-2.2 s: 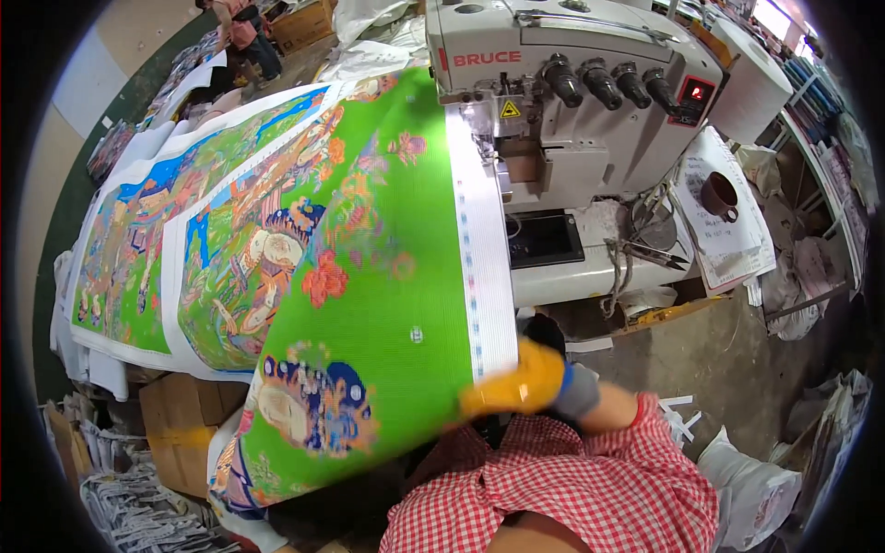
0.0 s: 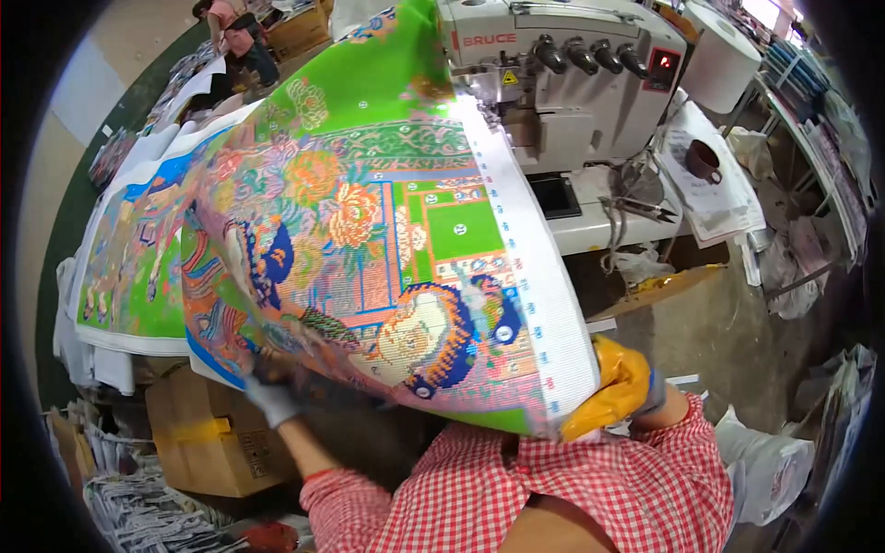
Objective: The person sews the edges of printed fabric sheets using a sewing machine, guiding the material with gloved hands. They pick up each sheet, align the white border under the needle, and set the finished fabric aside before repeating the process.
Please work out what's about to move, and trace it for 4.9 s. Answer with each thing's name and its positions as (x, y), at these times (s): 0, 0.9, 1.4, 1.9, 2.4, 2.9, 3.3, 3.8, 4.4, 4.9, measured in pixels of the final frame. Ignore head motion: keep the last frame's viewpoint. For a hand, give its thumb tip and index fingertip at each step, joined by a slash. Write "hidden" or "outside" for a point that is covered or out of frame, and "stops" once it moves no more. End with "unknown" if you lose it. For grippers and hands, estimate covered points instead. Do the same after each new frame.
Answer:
colorful printed fabric sheet with white border: (366, 256) (353, 259) (340, 218) (365, 215) (354, 242) (354, 195) (345, 157) (352, 214) (345, 184) (343, 211)
left hand: (239, 371)/(246, 364) (180, 399)/(172, 392) (199, 277)/(187, 281) (329, 317)/(302, 286) (218, 417)/(216, 411) (229, 330)/(226, 309) (245, 249)/(246, 243) (417, 384)/(418, 376) (486, 157)/(485, 132) (484, 172)/(477, 138)
right hand: (576, 426)/(552, 400) (540, 447)/(520, 421) (512, 335)/(497, 319) (498, 327)/(485, 308) (509, 394)/(488, 365) (509, 301)/(493, 286) (517, 271)/(493, 245) (517, 330)/(501, 307) (486, 324)/(481, 318) (517, 356)/(496, 339)

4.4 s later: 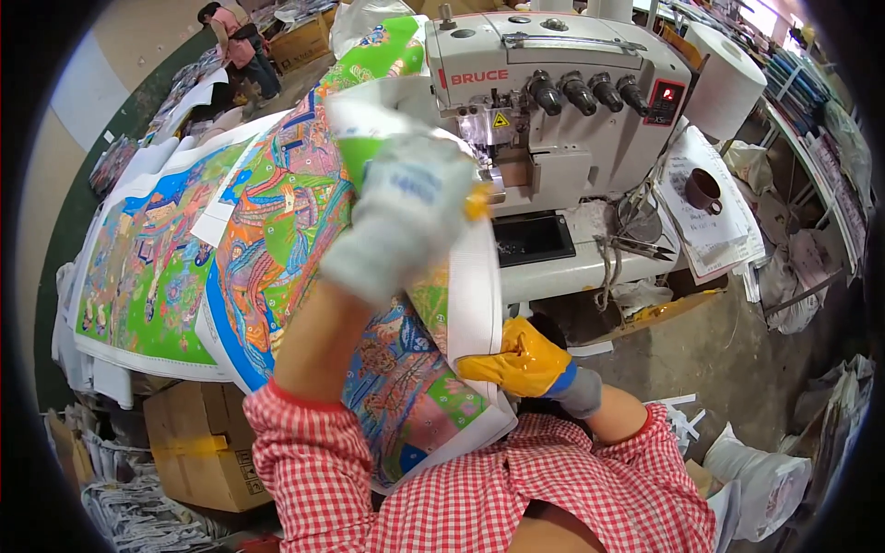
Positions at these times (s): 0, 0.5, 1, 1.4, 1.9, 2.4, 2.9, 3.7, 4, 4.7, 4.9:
colorful printed fabric sheet with white border: (325, 235) (325, 260) (352, 269) (338, 290) (316, 337) (333, 280) (308, 254) (334, 269) (333, 232) (290, 184) (312, 244)
left hand: (468, 205)/(466, 178) (466, 219)/(459, 183) (234, 264)/(217, 262) (192, 366)/(190, 349) (195, 518)/(175, 509) (188, 420)/(168, 407) (191, 306)/(179, 305) (226, 413)/(219, 399) (238, 366)/(235, 348) (261, 296)/(265, 288) (424, 404)/(434, 395)
right hand: (469, 370)/(464, 362) (501, 398)/(480, 380) (488, 385)/(485, 371) (460, 395)/(457, 376) (518, 503)/(494, 480) (498, 389)/(484, 377) (490, 317)/(462, 291) (511, 419)/(501, 408) (507, 366)/(495, 354) (509, 345)/(496, 336) (487, 383)/(469, 317)

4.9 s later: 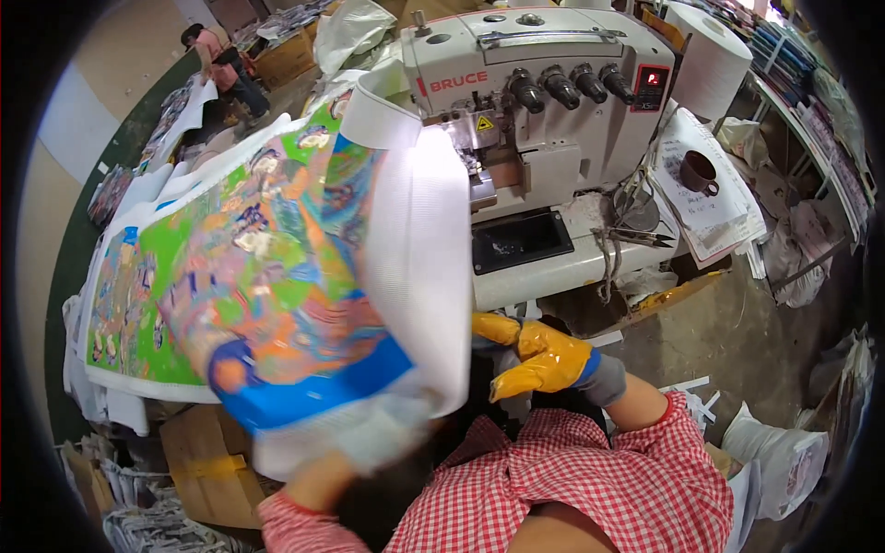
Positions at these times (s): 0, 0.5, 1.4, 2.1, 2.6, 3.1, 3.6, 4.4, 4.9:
colorful printed fabric sheet with white border: (311, 263) (308, 290) (277, 297) (324, 309) (327, 297) (323, 302) (327, 295) (314, 291) (343, 294)
left hand: (433, 410)/(442, 401) (449, 229)/(455, 203) (378, 218)/(378, 193) (461, 212)/(448, 189) (455, 215)/(447, 193) (456, 215)/(444, 195) (463, 213)/(451, 192) (412, 240)/(405, 218) (312, 422)/(313, 410)
right hand: (491, 386)/(467, 322) (473, 344)/(478, 330) (487, 370)/(483, 348) (539, 390)/(532, 374) (543, 391)/(533, 370) (544, 393)/(534, 370) (548, 390)/(534, 370) (537, 356)/(518, 345) (532, 370)/(529, 346)

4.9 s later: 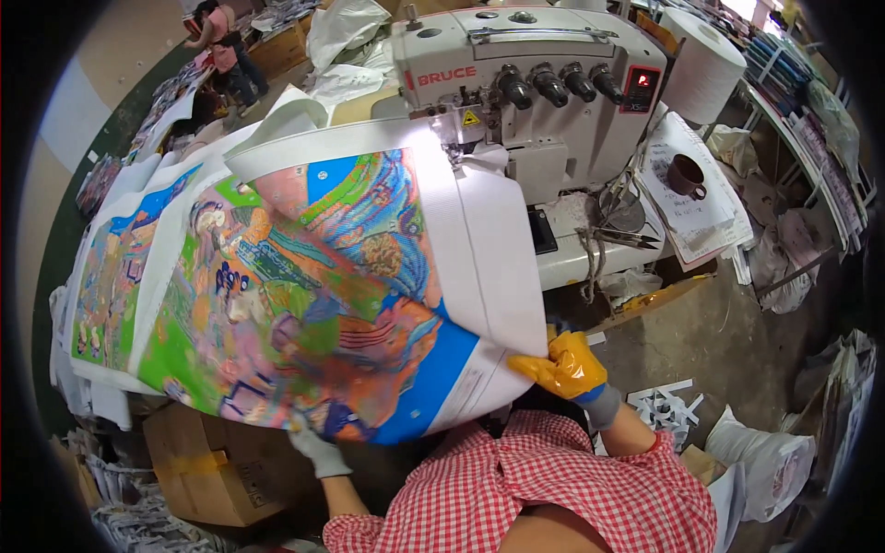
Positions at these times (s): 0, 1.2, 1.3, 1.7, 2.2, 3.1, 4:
colorful printed fabric sheet with white border: (332, 283) (339, 335) (342, 328) (347, 300) (348, 286) (349, 293) (348, 299)
left hand: (297, 412)/(298, 400) (219, 484)/(225, 476) (215, 485)/(220, 478) (229, 430)/(235, 430) (227, 426)/(236, 424) (230, 426)/(240, 422) (219, 422)/(231, 423)
right hand: (520, 367)/(518, 343) (560, 477)/(535, 447) (564, 473)/(541, 445) (559, 439)/(537, 417) (512, 195)/(520, 159) (499, 186)/(494, 167) (540, 360)/(529, 339)

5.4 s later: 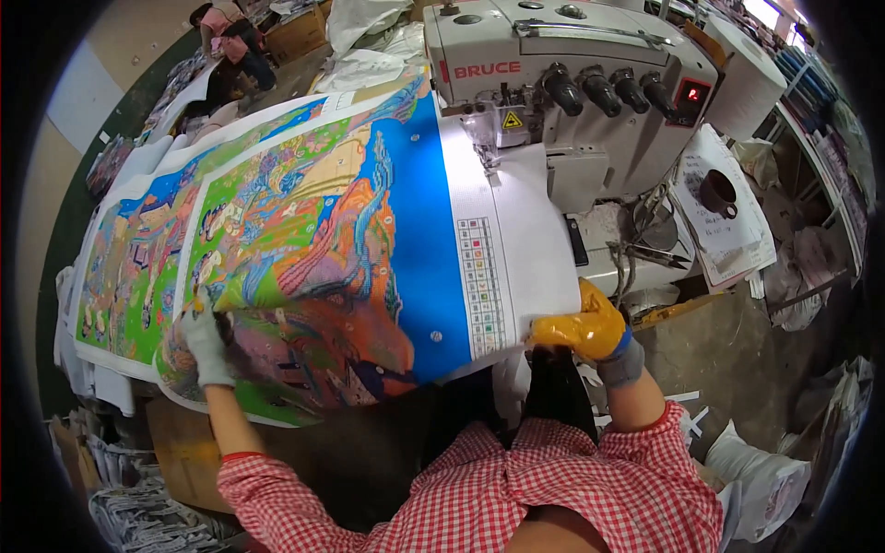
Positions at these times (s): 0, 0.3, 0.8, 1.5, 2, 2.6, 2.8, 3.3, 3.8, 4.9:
colorful printed fabric sheet with white border: (353, 256) (347, 264) (360, 285) (358, 321) (343, 275) (331, 244) (335, 256) (342, 276) (346, 283) (348, 250)
left hand: (201, 298)/(209, 302) (304, 410)/(293, 400) (318, 361)/(304, 346) (199, 478)/(193, 470) (195, 403)/(193, 400) (230, 359)/(201, 337) (233, 356)/(206, 335) (232, 316)/(212, 309) (256, 351)/(260, 357) (306, 379)/(287, 365)
right hand: (543, 353)/(522, 307) (493, 383)/(486, 362) (534, 457)/(523, 421) (559, 506)/(542, 487) (559, 429)/(547, 402) (522, 353)/(515, 330) (498, 348)/(500, 332) (535, 463)/(521, 429) (566, 454)/(560, 433) (544, 383)/(543, 364)

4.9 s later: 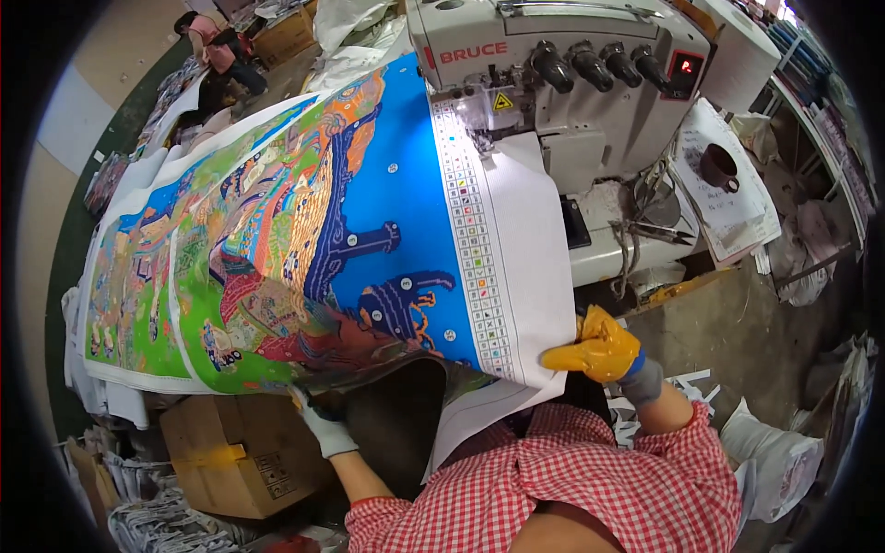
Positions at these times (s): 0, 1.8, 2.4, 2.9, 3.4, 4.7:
colorful printed fabric sheet with white border: (353, 249) (343, 342) (356, 278) (341, 252) (339, 264) (365, 313)
left hand: (320, 379)/(300, 367) (156, 400)/(153, 386) (186, 358)/(183, 349) (199, 253)/(199, 268) (327, 399)/(341, 395) (240, 513)/(236, 505)
right hand: (553, 368)/(550, 348) (586, 485)/(569, 464) (582, 458)/(570, 425) (568, 373)/(557, 347) (539, 395)/(538, 368) (592, 471)/(574, 438)

